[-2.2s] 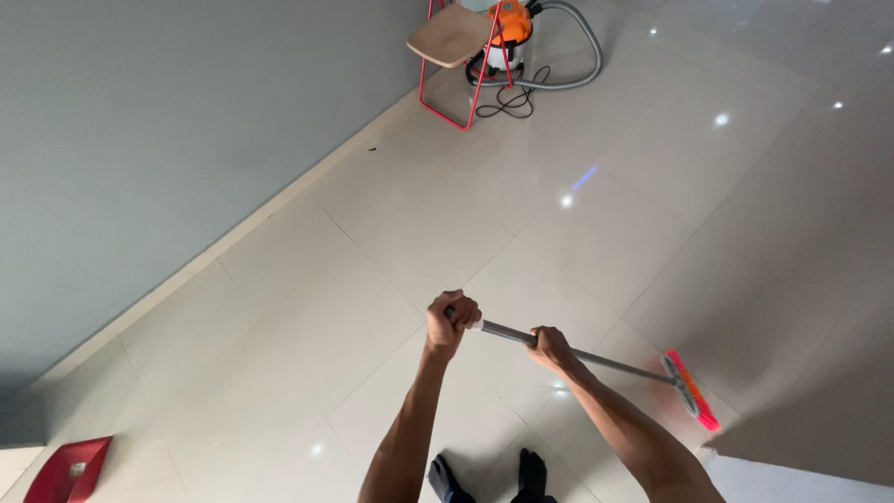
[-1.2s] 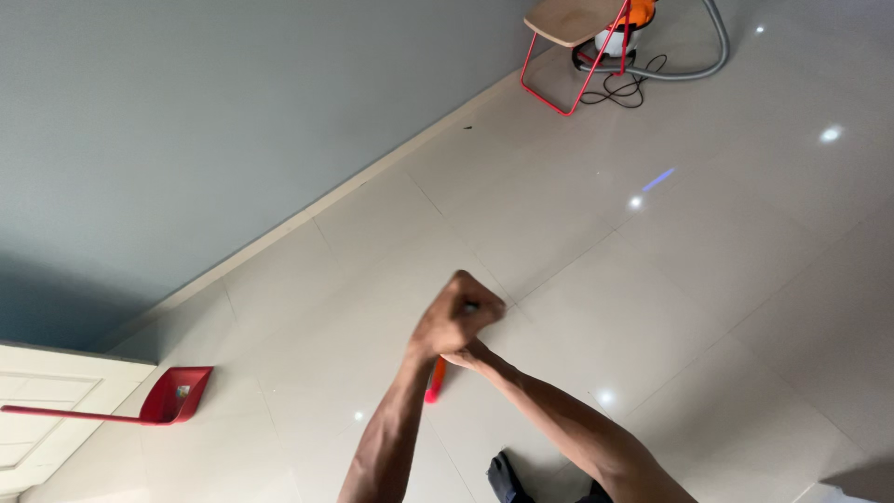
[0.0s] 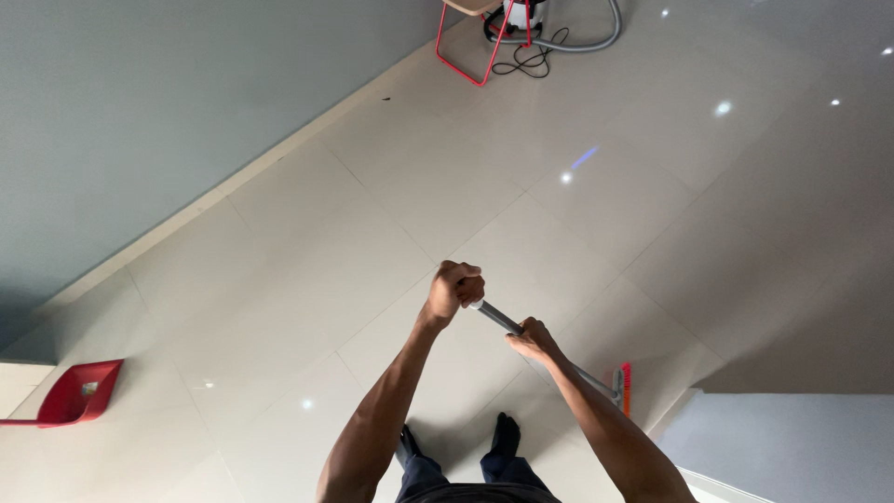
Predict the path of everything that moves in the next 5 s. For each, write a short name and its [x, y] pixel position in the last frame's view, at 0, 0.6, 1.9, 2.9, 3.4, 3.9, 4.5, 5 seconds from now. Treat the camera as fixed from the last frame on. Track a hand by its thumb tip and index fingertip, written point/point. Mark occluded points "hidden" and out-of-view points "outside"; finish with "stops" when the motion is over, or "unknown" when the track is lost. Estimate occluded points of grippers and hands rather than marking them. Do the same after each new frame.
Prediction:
broom with grey handle and red-orange head: [576, 369] [320, 354] [498, 448] [216, 400] [468, 455] [381, 403] [113, 370] [173, 403]
left hand: [474, 270]/[452, 292] [229, 293]/[201, 309] [380, 351]/[376, 366] [91, 347]/[80, 362] [348, 360]/[340, 373] [239, 336]/[232, 348] outside outside
right hand: [507, 336]/[521, 344] [294, 328]/[324, 340] [451, 389]/[464, 402] [231, 355]/[249, 366] [440, 392]/[448, 405] [358, 355]/[371, 365] [156, 331]/[162, 337] [222, 353]/[235, 367]

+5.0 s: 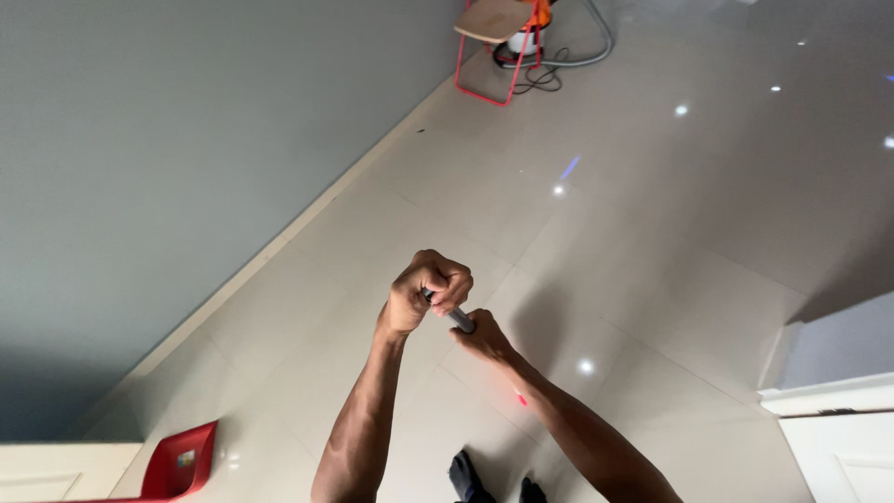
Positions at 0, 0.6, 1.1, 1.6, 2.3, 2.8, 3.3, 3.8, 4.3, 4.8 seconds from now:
broom with grey handle and red-orange head: [492, 349] [655, 418] [471, 403] [275, 390] [482, 277] [420, 287] [209, 369] [254, 298] [342, 231] [208, 297]
left hand: [437, 285]/[428, 299] [559, 348]/[553, 360] [382, 306]/[375, 322] [293, 352]/[277, 359] [369, 243]/[366, 258] [307, 262]/[303, 277] [96, 317]/[95, 337] [92, 273]/[103, 291] [213, 206]/[222, 228] [37, 260]/[79, 283]
right hand: [454, 331]/[472, 340] [579, 385]/[588, 395] [423, 367]/[449, 369] [306, 370]/[315, 369] [450, 282]/[457, 289] [388, 297]/[399, 301] [211, 365]/[225, 360] [253, 313]/[269, 317] [326, 260]/[339, 262] [210, 330]/[231, 326]

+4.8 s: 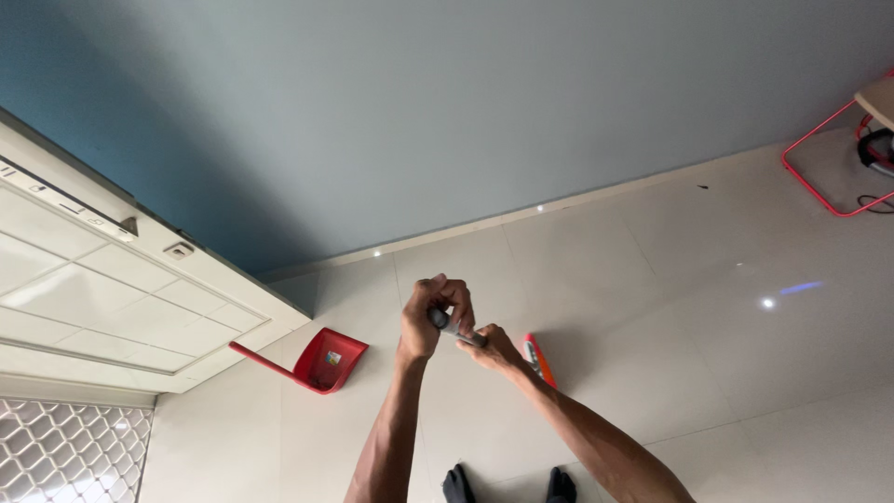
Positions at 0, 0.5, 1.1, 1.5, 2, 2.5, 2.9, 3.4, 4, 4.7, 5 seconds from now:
broom with grey handle and red-orange head: [511, 355] [408, 382] [643, 438] [569, 420] [346, 387] [376, 401] [546, 475] [472, 471] [288, 409] outside outside
left hand: [437, 278]/[453, 320] [346, 303]/[343, 339] [581, 342]/[565, 367] [489, 320]/[481, 347] [291, 315]/[271, 340] [301, 313]/[286, 335] [476, 352]/[463, 373] [403, 351]/[385, 371] [247, 349]/[229, 359] [494, 500]/outside outside
right hand: [460, 344]/[482, 356] [384, 354]/[390, 353] [587, 387]/[598, 400] [520, 384]/[548, 392] [344, 356]/[366, 367] [379, 358]/[397, 376] [528, 418]/[539, 436] [454, 411]/[472, 429] [309, 358]/[325, 377] outside outside

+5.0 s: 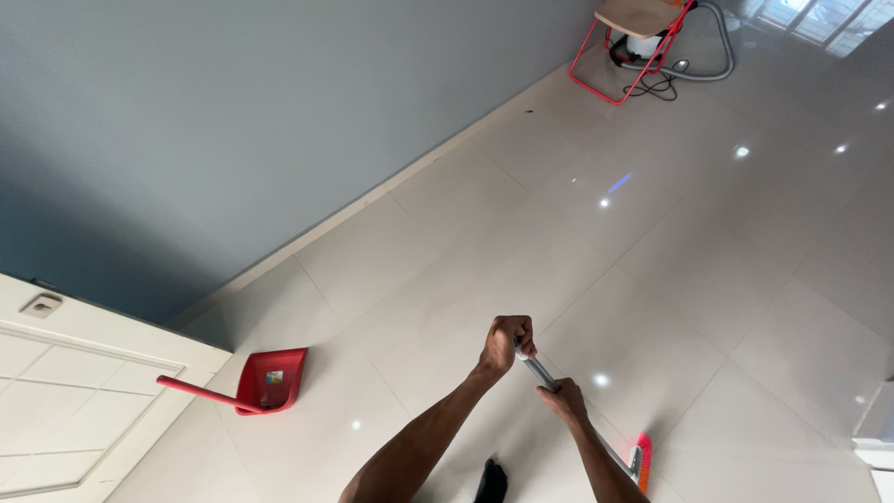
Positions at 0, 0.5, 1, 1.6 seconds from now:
broom with grey handle and red-orange head: [590, 426] [424, 394] [321, 394] outside
left hand: [519, 329]/[518, 344] [298, 311]/[306, 329] [263, 354]/[254, 379] [571, 404]/[543, 432]
right hand: [534, 385]/[549, 400] [376, 361]/[393, 375] [321, 354]/[327, 359] [564, 448]/[579, 462]

